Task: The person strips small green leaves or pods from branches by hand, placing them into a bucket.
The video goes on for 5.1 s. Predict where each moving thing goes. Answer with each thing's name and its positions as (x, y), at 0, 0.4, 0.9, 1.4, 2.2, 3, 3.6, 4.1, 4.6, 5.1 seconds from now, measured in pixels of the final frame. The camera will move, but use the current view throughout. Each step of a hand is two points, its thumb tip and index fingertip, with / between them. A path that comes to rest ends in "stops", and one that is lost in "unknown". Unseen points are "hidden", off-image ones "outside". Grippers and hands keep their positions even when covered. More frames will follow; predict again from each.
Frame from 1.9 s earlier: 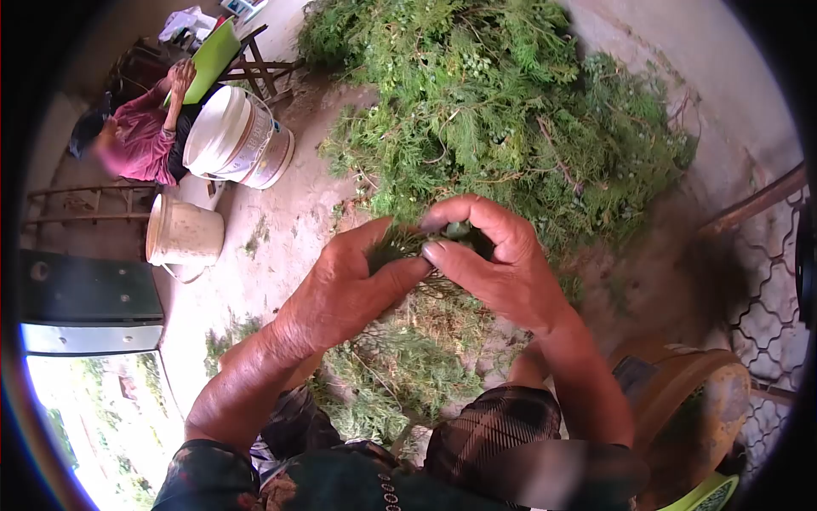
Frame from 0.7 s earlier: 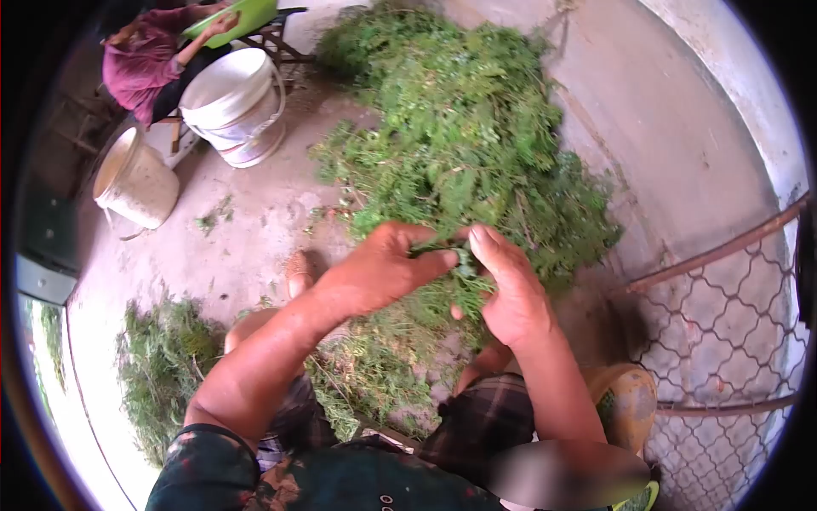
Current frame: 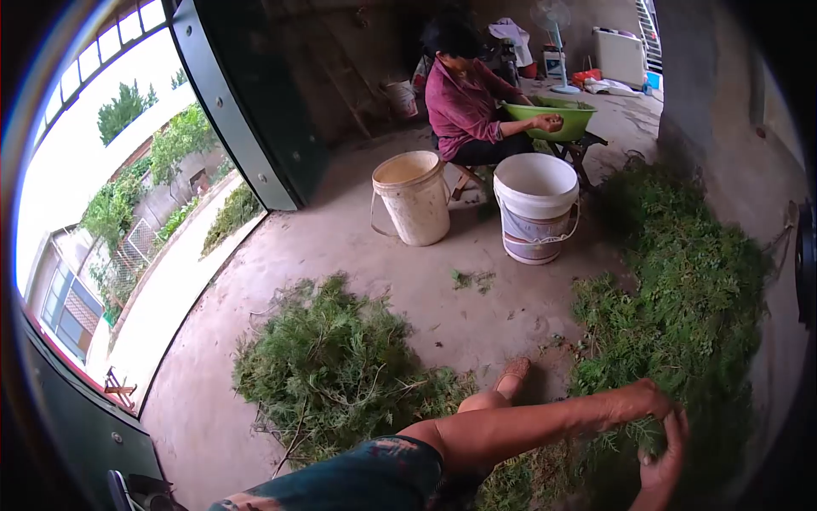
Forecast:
green cypress sprig: (633, 434) (628, 417) (637, 399) (635, 391) (640, 412) (620, 417) (640, 398) (632, 440) hidden hidden
handful of green pods: hidden hidden hidden (672, 389) hidden hidden (684, 406) (696, 447) (719, 470) (714, 496)
left hand: (664, 414)/(659, 422) (654, 386)/(644, 394) (655, 371)/(653, 382) (653, 369)/(655, 375) (658, 368)/(657, 360) (635, 379)/(631, 376) (643, 361)/(649, 363) (652, 374)/(658, 382) (516, 457)/(512, 456) (583, 474)/(589, 473)
right hand: (675, 412)/(671, 403) (668, 391)/(663, 380) (667, 385)/(659, 369) (688, 379)/(675, 378) (670, 377)/(665, 370) (659, 371)/(656, 364) (704, 397)/(688, 392) (714, 425)/(705, 426) (734, 455)/(726, 458) (727, 482)/(721, 482)

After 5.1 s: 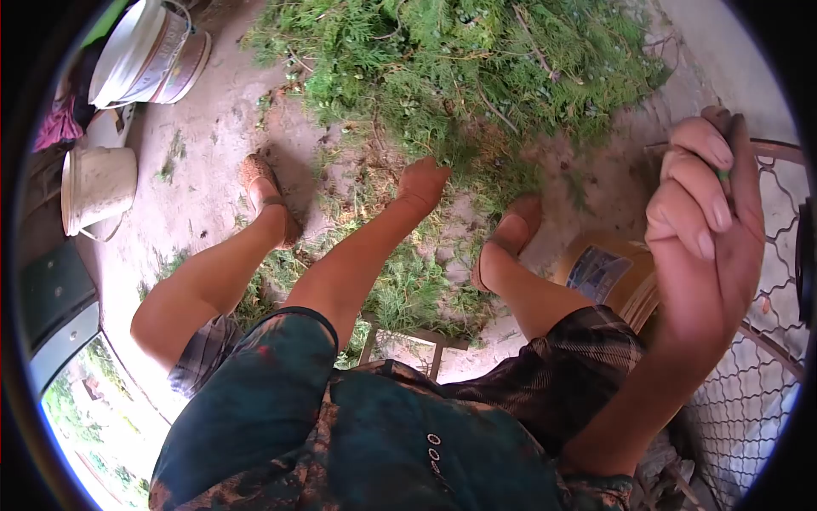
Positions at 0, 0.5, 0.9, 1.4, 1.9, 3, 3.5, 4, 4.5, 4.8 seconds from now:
green cypress sprig: hidden (450, 146) (451, 92) outside outside (364, 78) (398, 85) (311, 50) (271, 54) (250, 62)
handful of green pods: (723, 179) (719, 194) (740, 217) (672, 175) (460, 114) (540, 97) (471, 117) (397, 146) (374, 155) (360, 160)
left hand: (437, 180)/(444, 173) (440, 188)/(449, 178) (424, 87)/(428, 75) outside outside (314, 12)/outside (431, 110)/(405, 72) (238, 16)/outside (225, 22)/outside (167, 33)/(174, 6)
right hand: (732, 130)/(723, 137) (740, 151)/(728, 143) (778, 150)/(752, 171) (576, 1)/outside outside outside outside outside/(369, 57) (261, 96)/(286, 45) outside/(283, 32)

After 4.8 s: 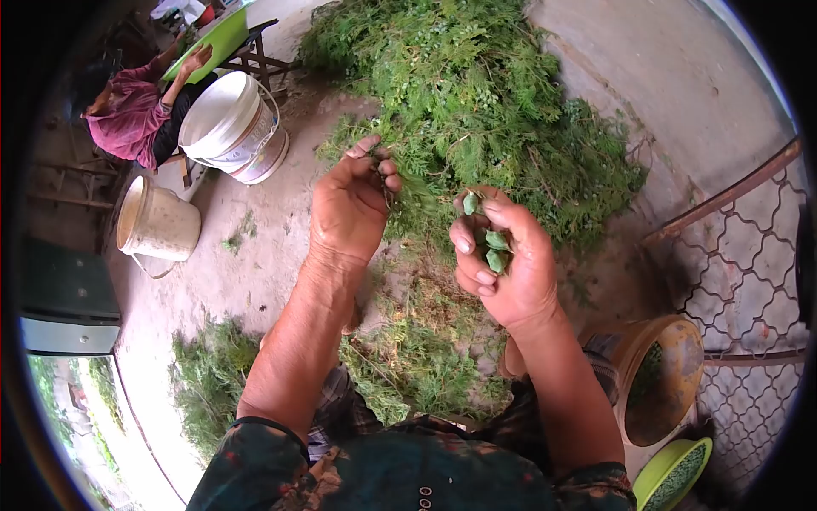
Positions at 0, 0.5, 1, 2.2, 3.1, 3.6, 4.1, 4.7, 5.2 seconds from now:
green cypress sprig: (416, 198) (458, 206) (447, 202) (433, 192) (411, 186) (432, 211) (465, 206) (466, 222) (438, 258)
handful of green pods: (493, 245) (487, 258) (489, 261) hidden hidden hidden hidden (500, 257) (653, 228)
left hand: (370, 159)/(371, 142) (455, 194)/(462, 186) (430, 183)/(433, 181) (379, 155)/(384, 156) (327, 146)/(327, 153) (374, 167)/(375, 163) (465, 225)/(474, 200) (459, 232)/(464, 217) (438, 224)/(444, 225)
right hand: (489, 202)/(473, 209) (475, 206)/(463, 211) (471, 212)/(465, 208) (411, 242)/(417, 232) (461, 219)/(460, 228) (460, 222)/(458, 208) (469, 222)/(468, 219) (489, 210)/(482, 194) (668, 201)/(651, 193)

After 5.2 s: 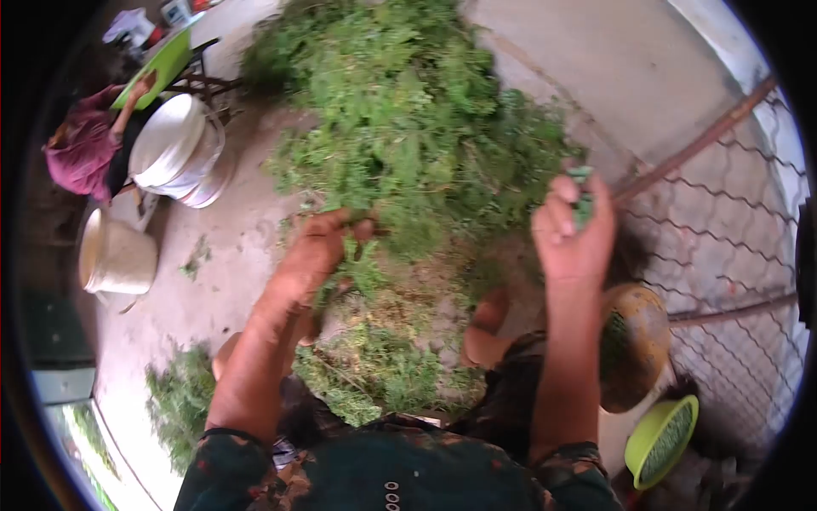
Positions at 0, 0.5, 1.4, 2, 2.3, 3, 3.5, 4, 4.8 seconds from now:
green cypress sprig: (373, 255) (403, 252) (434, 289) (377, 242) (354, 243) (402, 282) hidden hidden hidden
small handful of green pods: hidden hidden hidden hidden hidden hidden (498, 248) (557, 247) (536, 250)
left hand: (368, 224)/(375, 224) (393, 224)/(398, 227) (429, 262)/(426, 263) (390, 236)/(398, 243) (366, 229)/(378, 229) (392, 245)/(406, 252) (387, 291)/(385, 291) (394, 251)/(398, 243) (363, 197)/(365, 197)
right hand: (594, 172)/(574, 167) (668, 311)/(676, 307) (507, 221)/(509, 218) (504, 199)/(494, 203) (397, 255)/(394, 259) (411, 259)/(409, 251) (497, 225)/(479, 217) (563, 218)/(542, 219) (544, 219)/(527, 227)

